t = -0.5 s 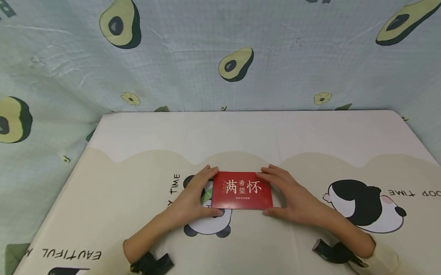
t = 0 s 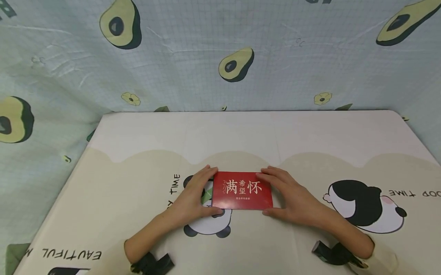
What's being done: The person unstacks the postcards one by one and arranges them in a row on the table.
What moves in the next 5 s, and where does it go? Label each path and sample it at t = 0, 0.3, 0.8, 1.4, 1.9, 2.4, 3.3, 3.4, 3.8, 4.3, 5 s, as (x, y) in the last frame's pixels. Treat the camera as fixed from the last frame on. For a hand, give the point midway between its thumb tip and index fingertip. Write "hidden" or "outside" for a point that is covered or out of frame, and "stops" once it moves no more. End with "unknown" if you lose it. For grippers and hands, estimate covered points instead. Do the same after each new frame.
red postcard with large white characters: (242, 190) (242, 190) (242, 188) (241, 184) (231, 177) (224, 172) (195, 156) (192, 154) (181, 148) (171, 143) (159, 134)
left hand: (217, 189) (216, 188) (217, 187) (213, 182) (203, 175) (198, 173) (174, 156) (171, 154) (162, 146) (155, 141) (147, 132)
right hand: (258, 194) (258, 194) (256, 194) (260, 191) (252, 183) (245, 178) (217, 163) (213, 161) (201, 155) (188, 149) (174, 139)

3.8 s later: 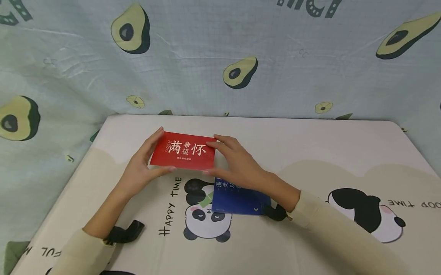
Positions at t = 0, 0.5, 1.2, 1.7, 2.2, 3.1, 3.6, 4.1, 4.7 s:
red postcard with large white characters: (185, 150) (175, 145) (163, 137) (163, 138) (164, 142) (167, 144) stops
left hand: (166, 148) (159, 143) (151, 134) (152, 136) (153, 139) (156, 141) (155, 141) (154, 134) (178, 143)
right hand: (204, 158) (191, 152) (177, 142) (175, 143) (176, 144) (180, 147) (180, 146) (190, 142) (216, 160)

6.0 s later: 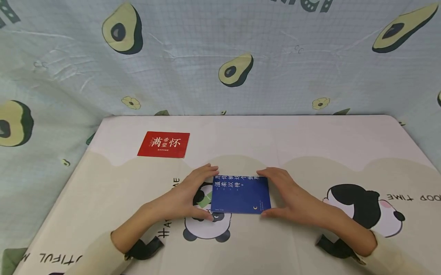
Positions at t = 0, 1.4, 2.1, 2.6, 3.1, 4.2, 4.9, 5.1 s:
blue postcard with crescent moon: (240, 194) (241, 194) (241, 191) (239, 182) (231, 168) (216, 148) stops
left hand: (214, 194) (215, 193) (216, 192) (213, 185) (206, 170) (196, 149) stops
right hand: (256, 194) (257, 195) (258, 192) (257, 186) (249, 177) (231, 155) (226, 154) (225, 154)

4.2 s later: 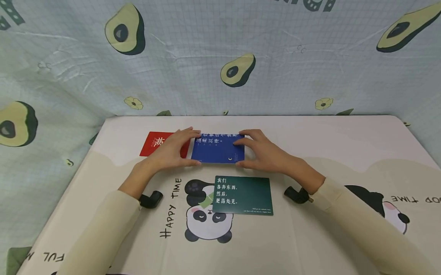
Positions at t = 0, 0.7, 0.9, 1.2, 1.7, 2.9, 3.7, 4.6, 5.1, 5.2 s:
right hand: (233, 155) (228, 154) (227, 154) (227, 154) (226, 154) (227, 153) (226, 150) (243, 150) (255, 166) (257, 170)

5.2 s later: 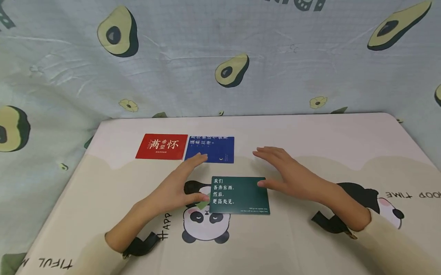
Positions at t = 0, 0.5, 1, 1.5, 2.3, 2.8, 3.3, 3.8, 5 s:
dark green postcard with white text: (239, 195) (239, 195) (239, 195) (239, 195) (239, 195) (239, 194) (238, 192) (239, 189) (264, 160)
left hand: (205, 178) (214, 194) (214, 195) (214, 195) (215, 195) (215, 195) (216, 195) (216, 191) (237, 160)
right hand: (253, 169) (258, 188) (257, 197) (256, 199) (256, 197) (254, 195) (254, 193) (254, 190) (278, 167)

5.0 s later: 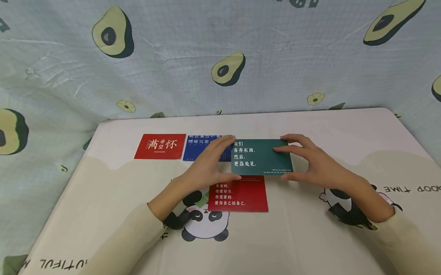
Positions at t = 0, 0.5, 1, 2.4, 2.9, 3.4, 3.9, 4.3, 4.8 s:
dark green postcard with white text: (262, 157) (265, 148) (264, 146) stops
left hand: (235, 158) (240, 149) stops
right hand: (276, 164) (279, 154) (275, 152) (272, 153) (273, 153) (273, 153) (273, 153) (275, 147) (272, 156)

